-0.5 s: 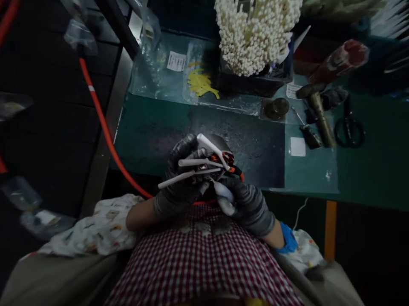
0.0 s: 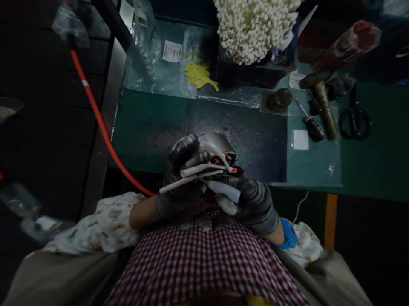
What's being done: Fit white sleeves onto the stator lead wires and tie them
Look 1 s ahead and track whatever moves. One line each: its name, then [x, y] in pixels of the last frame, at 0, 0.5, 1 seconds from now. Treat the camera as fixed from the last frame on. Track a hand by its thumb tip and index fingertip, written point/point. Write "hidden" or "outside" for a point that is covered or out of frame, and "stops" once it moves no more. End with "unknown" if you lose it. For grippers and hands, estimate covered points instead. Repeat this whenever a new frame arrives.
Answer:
small white squeeze bottle: [224, 190] [228, 186] [237, 183]
right hand: [216, 195]/[208, 182] [219, 191]/[211, 180] [228, 184]/[223, 177]

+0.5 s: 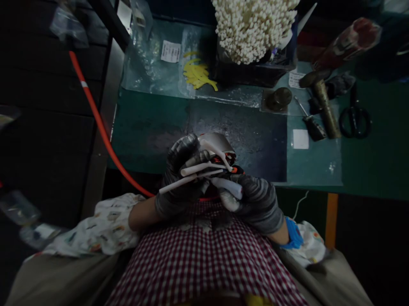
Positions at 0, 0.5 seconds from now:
small white squeeze bottle: [228, 186] [236, 183]
right hand: [218, 191]/[210, 181] [227, 184]/[222, 177]

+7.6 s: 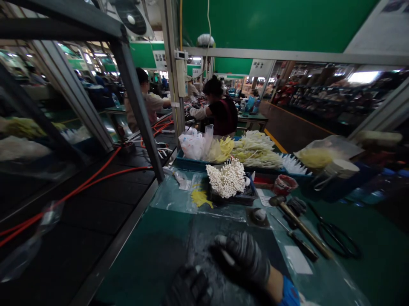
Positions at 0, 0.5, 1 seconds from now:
left hand: [195, 285]/[213, 274] [192, 285]/[209, 285] outside/[209, 301]

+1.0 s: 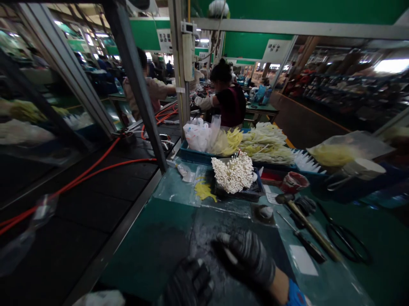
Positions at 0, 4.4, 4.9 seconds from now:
left hand: [201, 297]/[209, 289] outside/[215, 289] outside/[216, 292]

